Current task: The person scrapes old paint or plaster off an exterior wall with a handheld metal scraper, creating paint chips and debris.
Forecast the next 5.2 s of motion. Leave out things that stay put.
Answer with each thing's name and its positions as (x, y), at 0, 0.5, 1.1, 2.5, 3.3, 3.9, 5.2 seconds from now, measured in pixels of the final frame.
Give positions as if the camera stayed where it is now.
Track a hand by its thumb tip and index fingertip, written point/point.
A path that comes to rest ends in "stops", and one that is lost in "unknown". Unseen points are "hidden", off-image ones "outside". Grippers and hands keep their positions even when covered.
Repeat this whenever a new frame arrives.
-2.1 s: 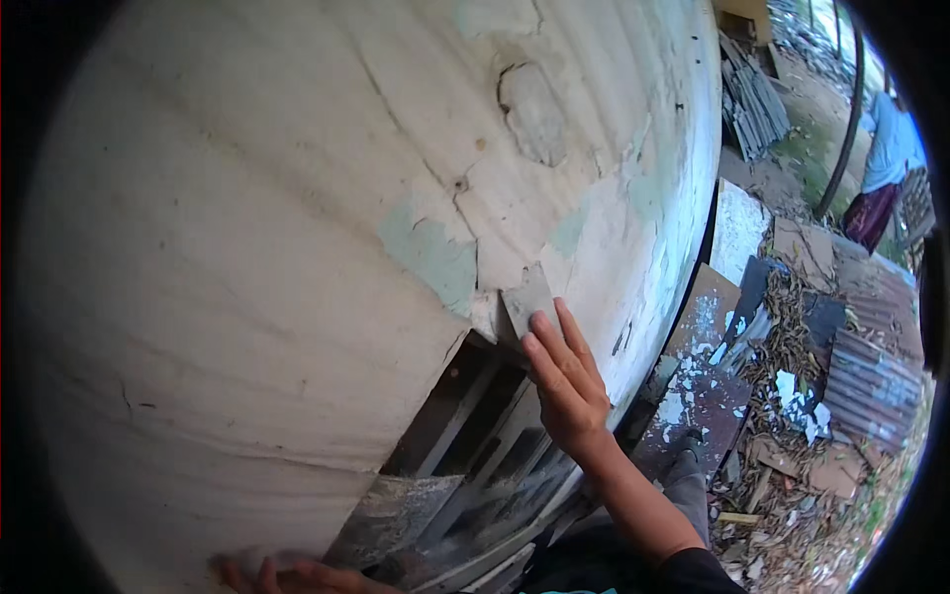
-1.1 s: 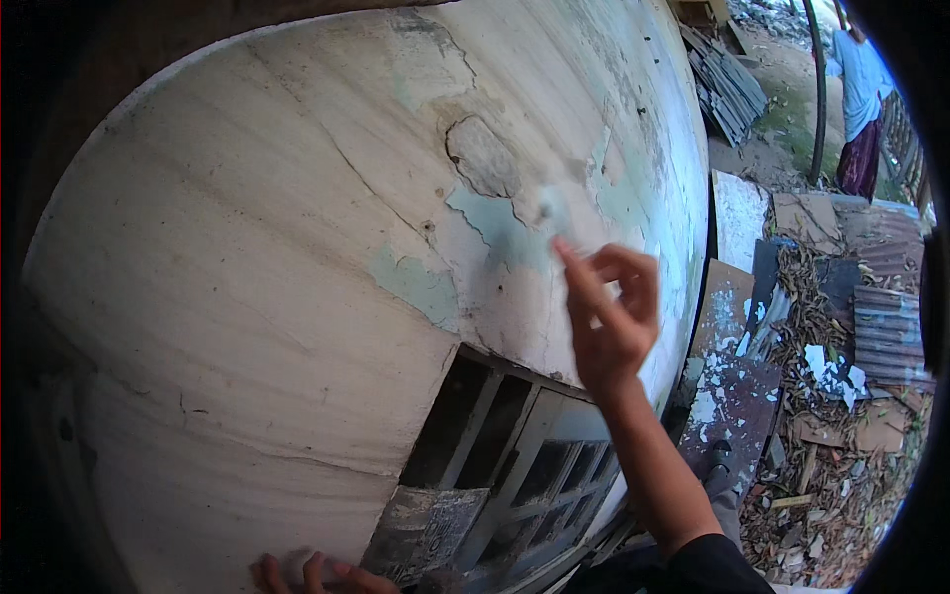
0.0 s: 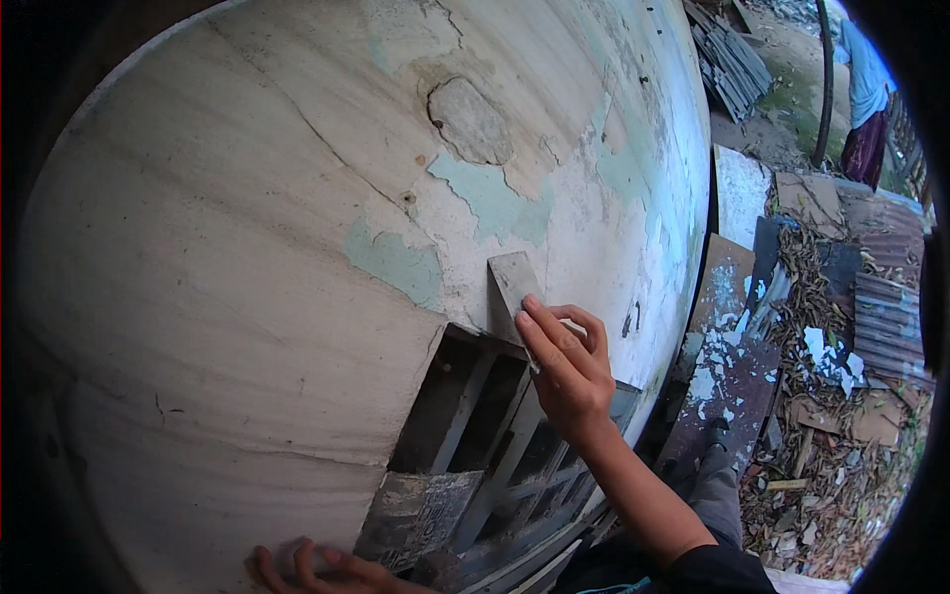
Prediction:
flat metal scraper: (520, 297) (539, 280) (539, 250) (508, 245) (516, 192) (504, 309) (419, 261)
right hand: (536, 346)/(523, 313) (563, 328)/(545, 292) (567, 313)/(547, 267) (534, 324)/(507, 264) (548, 256)/(524, 194) (536, 364)/(491, 330) (453, 293)/(375, 241)

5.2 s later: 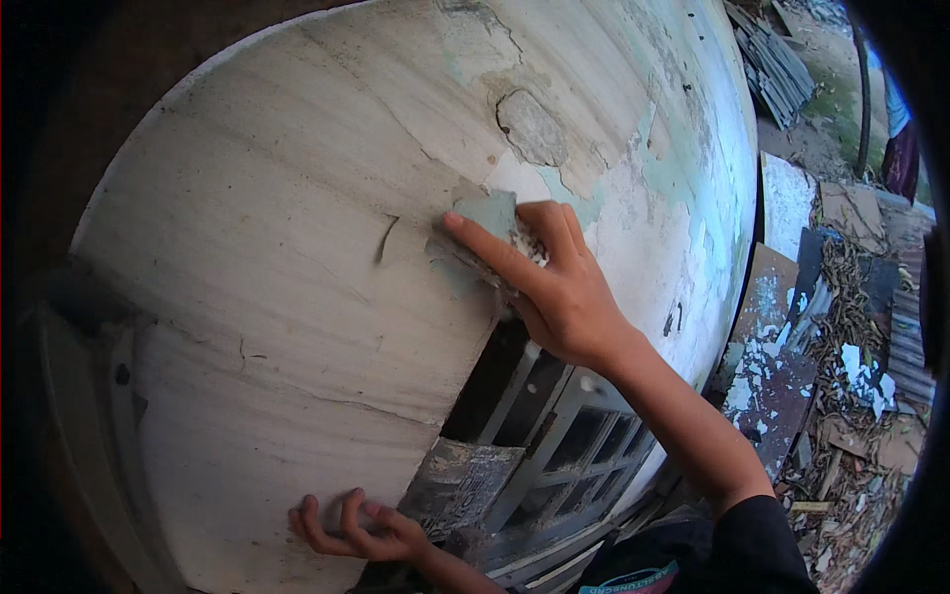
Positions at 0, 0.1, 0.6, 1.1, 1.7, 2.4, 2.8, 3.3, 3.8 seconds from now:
flat metal scraper: (487, 245) (485, 238) (733, 356) (603, 278) (604, 246) (603, 252) (586, 292) (575, 276) (592, 263)
left hand: (362, 509)/(354, 498) (362, 508)/(354, 497) (360, 508)/(351, 495) (357, 510)/(343, 493) (357, 513)/(340, 495) stops
right hand: (513, 276)/(453, 225) (519, 259)/(466, 193) (729, 360)/(728, 354) (613, 333)/(609, 280) (615, 304)/(607, 244) (611, 299)/(606, 244) (606, 340)/(588, 278) (599, 324)/(582, 260) (610, 316)/(596, 254)

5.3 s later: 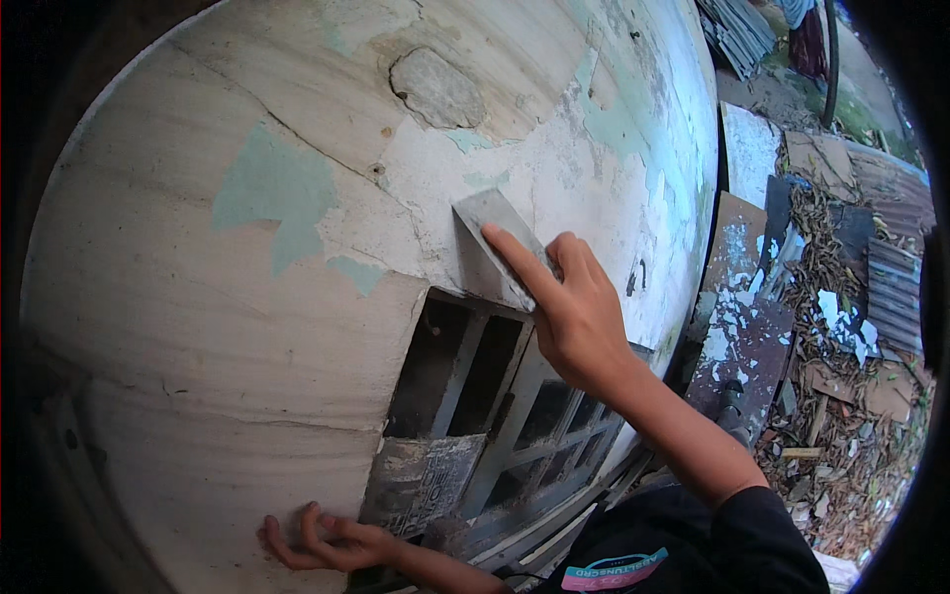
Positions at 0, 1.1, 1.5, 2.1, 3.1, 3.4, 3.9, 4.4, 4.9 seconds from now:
flat metal scraper: (502, 241) (526, 230) (533, 231) (539, 213) (520, 211) (515, 204) (488, 178) (519, 207) (521, 139)
right hand: (551, 284)/(498, 224) (533, 283)/(528, 217) (526, 276)/(536, 220) (533, 259)/(543, 203) (523, 264)/(526, 202) (516, 260)/(521, 194) (483, 239)/(497, 169) (516, 254)/(528, 193) (524, 175)/(537, 134)

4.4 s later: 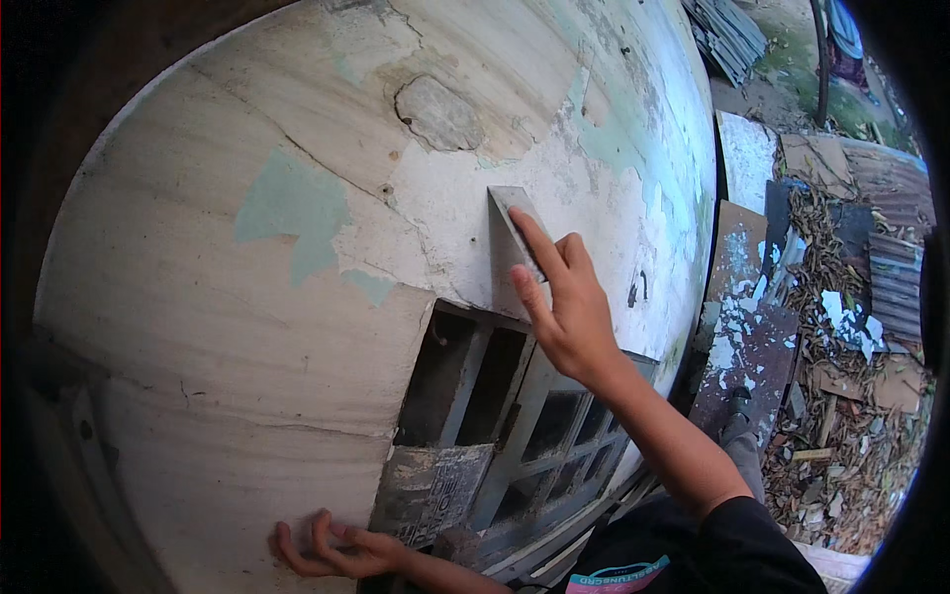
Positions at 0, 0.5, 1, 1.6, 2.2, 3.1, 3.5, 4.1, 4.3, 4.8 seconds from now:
flat metal scraper: (518, 224) (517, 160) (502, 191) (549, 165) (557, 118) (605, 233) (617, 269) (581, 183) (565, 145) (539, 79)
left hand: (328, 529)/(315, 515) (331, 531)/(317, 517) (328, 531)/(315, 518) (332, 532)/(316, 516) (329, 529)/(319, 517) (338, 537)/(321, 514) (339, 536)/(313, 519) (327, 551)/(294, 542) (332, 589)/(284, 576) (328, 548)/(279, 551)
right hand: (517, 268)/(526, 211) (521, 194)/(533, 155) (511, 234)/(518, 187) (541, 192)/(548, 153) (550, 125)/(556, 96) (649, 339)/(655, 322) (623, 298)/(625, 267) (591, 225)/(583, 181) (582, 181)/(573, 135) (562, 113)/(553, 60)

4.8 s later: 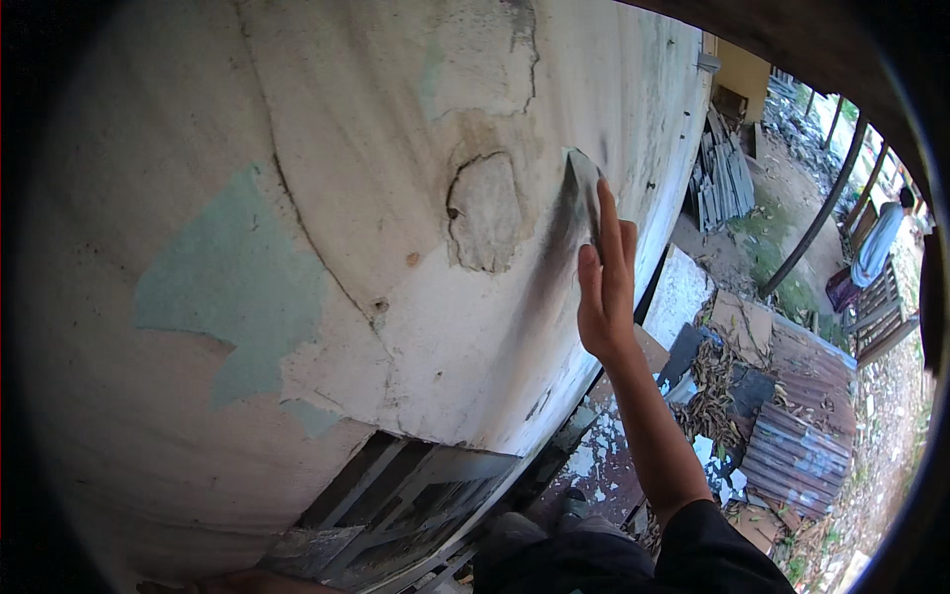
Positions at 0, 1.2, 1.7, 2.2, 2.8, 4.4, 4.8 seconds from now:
flat metal scraper: (588, 193) (550, 302) (547, 246) (677, 168) (532, 377) (530, 260) (530, 263)
left hand: outside outside/(175, 574) outside/(190, 582) outside/(178, 570) stops
right hand: (587, 245)/(615, 184) (528, 364)/(552, 298) (527, 298)/(558, 223) (661, 236)/(684, 187) (517, 421)/(544, 369) (516, 317)/(536, 253) (516, 314)/(535, 253)

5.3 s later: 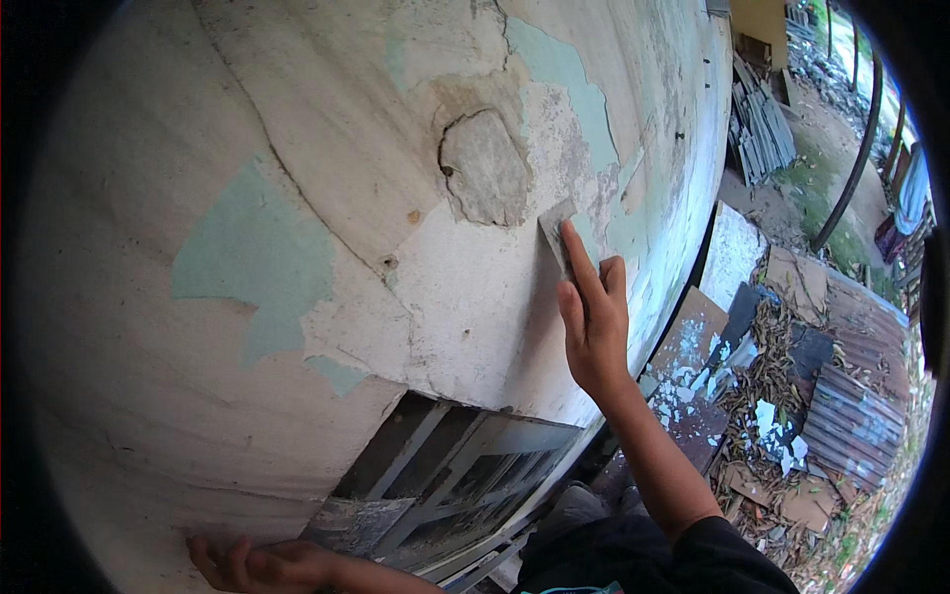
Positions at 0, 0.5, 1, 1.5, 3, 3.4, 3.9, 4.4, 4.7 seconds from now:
flat metal scraper: (564, 238) (560, 190) (554, 158) (562, 160) (577, 169) (584, 130) (618, 84) (538, 55) (506, 103)
left hand: (243, 564)/(226, 535) (246, 562)/(228, 533) (247, 559)/(228, 533) (246, 561)/(229, 535) (257, 567)/(238, 539) (266, 569)/(244, 543) (276, 570)/(245, 538) (273, 572)/(243, 534) (266, 572)/(239, 534)
right hand: (556, 282)/(566, 224) (555, 242)/(561, 183) (557, 217)/(555, 155) (562, 218)/(555, 158) (577, 210)/(572, 154) (588, 173)/(597, 96) (646, 87)/(627, 43) (572, 15)/(541, 15) (539, 42)/(501, 45)

